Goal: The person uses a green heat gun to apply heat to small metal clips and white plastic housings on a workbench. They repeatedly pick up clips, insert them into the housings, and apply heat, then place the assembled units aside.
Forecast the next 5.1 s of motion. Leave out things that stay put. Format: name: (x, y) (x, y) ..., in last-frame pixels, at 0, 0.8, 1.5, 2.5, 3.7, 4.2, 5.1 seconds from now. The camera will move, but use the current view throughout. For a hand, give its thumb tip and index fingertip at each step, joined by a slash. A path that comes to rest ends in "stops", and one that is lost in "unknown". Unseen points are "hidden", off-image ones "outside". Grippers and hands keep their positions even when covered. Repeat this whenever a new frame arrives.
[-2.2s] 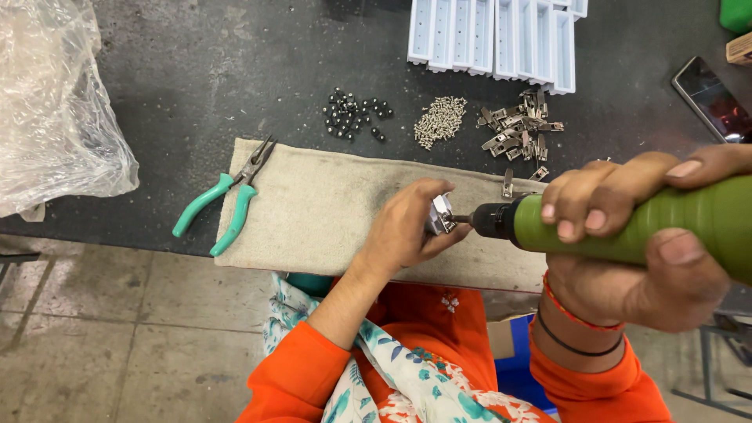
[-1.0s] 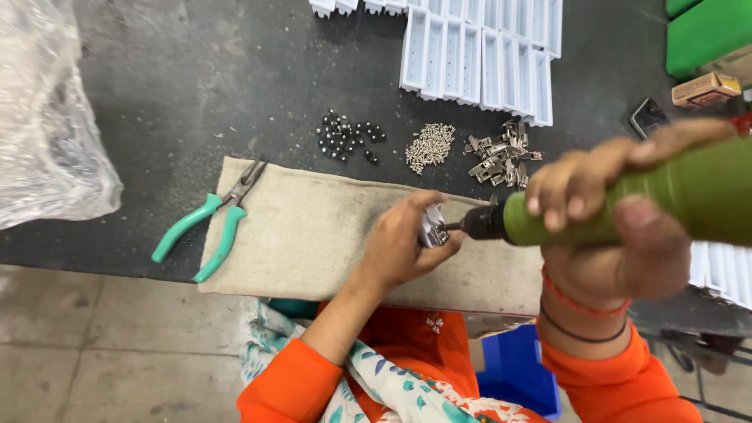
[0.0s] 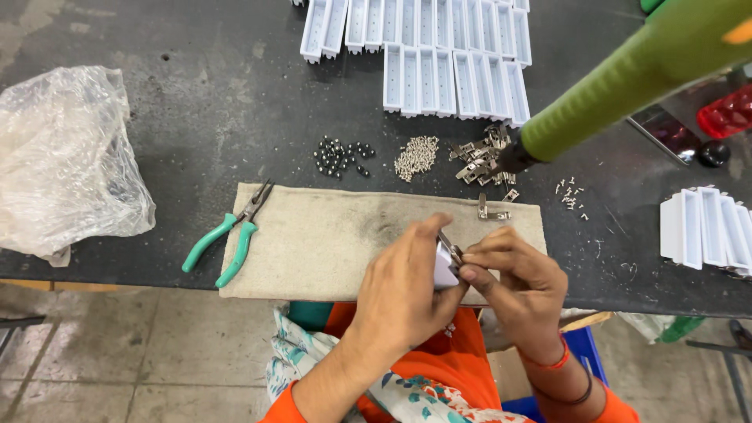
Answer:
green electric screwdriver: (635, 82) (635, 82) (638, 132) (598, 197) (629, 159) stops
white plastic housing: (444, 263) (448, 240) (407, 239) (420, 242) (399, 259) (382, 247) (380, 245)
left hand: (460, 279)/(444, 213) (429, 288)/(415, 253) (432, 243)/(412, 216) (439, 252)/(423, 216) (434, 266)/(409, 233) (406, 253)/(388, 224) (405, 250)/(387, 221)
right hand: (460, 276)/(466, 261) (459, 237)/(481, 202) (545, 152)/(577, 107) (495, 214)/(518, 188) (594, 240)/(579, 210) (504, 228)/(502, 213) (498, 210)/(492, 200)

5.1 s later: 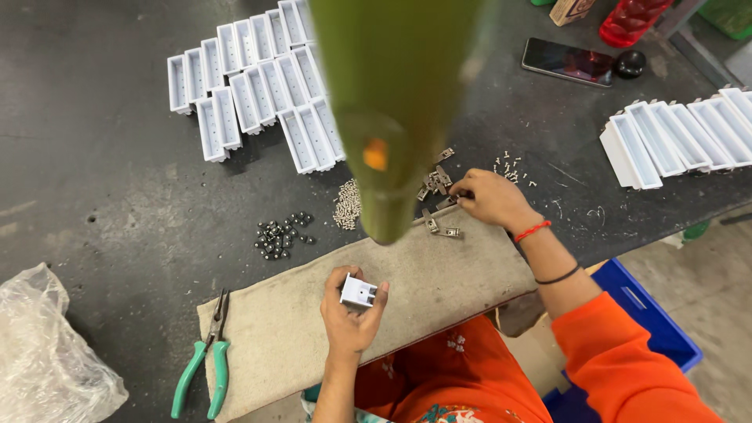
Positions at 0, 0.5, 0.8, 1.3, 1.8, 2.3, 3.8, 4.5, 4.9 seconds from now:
white plastic housing: (358, 294) (354, 293) (357, 296) (367, 294) (373, 291) (364, 293) (375, 292) (382, 284) (381, 283)
small metal clip: (448, 201) (428, 244) (414, 275) (416, 267) (380, 290) (377, 294) (379, 292) (388, 285) (384, 273)
left hand: (384, 287)/(355, 269) (381, 287)/(351, 270) (384, 290)/(352, 271) (395, 289)/(363, 271) (392, 299)/(369, 266) (393, 291)/(350, 266) (402, 285)/(370, 263) (408, 280)/(373, 258) (407, 282)/(372, 255)
right hand: (462, 202)/(454, 194) (464, 243)/(458, 223) (434, 298)/(426, 288) (424, 282)/(423, 261) (387, 304)/(381, 281) (387, 307)/(380, 287) (339, 198)/(344, 192) (427, 250)/(423, 250) (397, 288)/(391, 278)

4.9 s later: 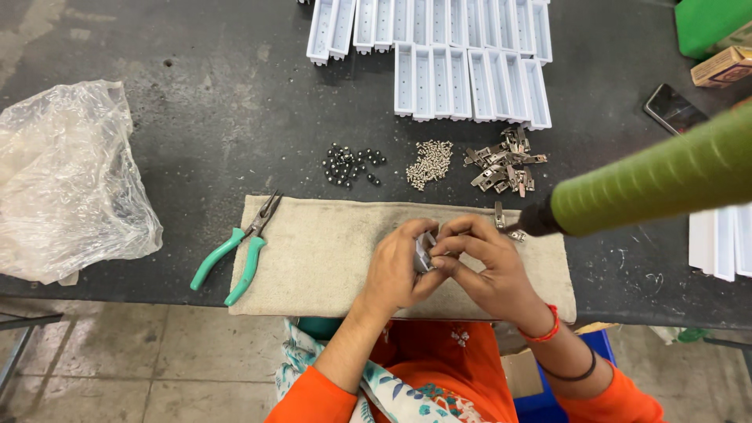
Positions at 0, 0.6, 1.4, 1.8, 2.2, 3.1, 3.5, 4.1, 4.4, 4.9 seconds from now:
green electric screwdriver: (646, 182) (646, 182) (646, 182) (646, 182) (646, 182) (639, 65) (643, 227) (619, 233) (616, 239) (609, 266)
white plastic housing: (423, 253) (424, 255) (428, 252) (429, 253) (430, 252) (429, 247) (435, 245) (439, 244) (442, 246) (447, 257)
small metal clip: (431, 244) (431, 246) (435, 246) (435, 245) (437, 251) (437, 249) (442, 248) (447, 245) (448, 246) (459, 261)
left hand: (448, 263)/(428, 222) (448, 266)/(430, 222) (449, 266)/(431, 223) (451, 265)/(434, 224) (453, 262)/(432, 222) (455, 249)/(429, 218) (457, 252)/(433, 217) (461, 251)/(438, 214) (467, 252)/(441, 214) (480, 270)/(453, 229)
right hand: (439, 263)/(439, 252) (444, 265)/(439, 255) (449, 268)/(442, 254) (449, 264)/(445, 252) (443, 251)/(449, 248) (596, 90)/outside (614, 219)/(637, 192) (611, 232)/(622, 205) (617, 242)/(625, 208) (645, 298)/(638, 237)

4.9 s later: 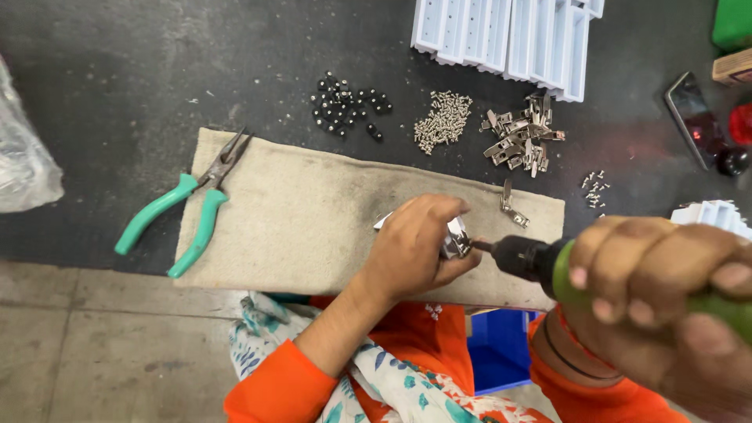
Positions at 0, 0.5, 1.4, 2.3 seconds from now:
green electric screwdriver: (646, 288) (643, 292) outside outside
white plastic housing: (447, 236) (446, 243) (464, 303) (413, 228)
small metal clip: (459, 243) (467, 255) (529, 283) (420, 234)
left hand: (479, 255)/(462, 207) (487, 263)/(469, 218) (519, 299)/(557, 209) (442, 232)/(424, 199)
right hand: (697, 341)/(727, 280) (696, 356)/(717, 294) (521, 303)/(540, 278) outside

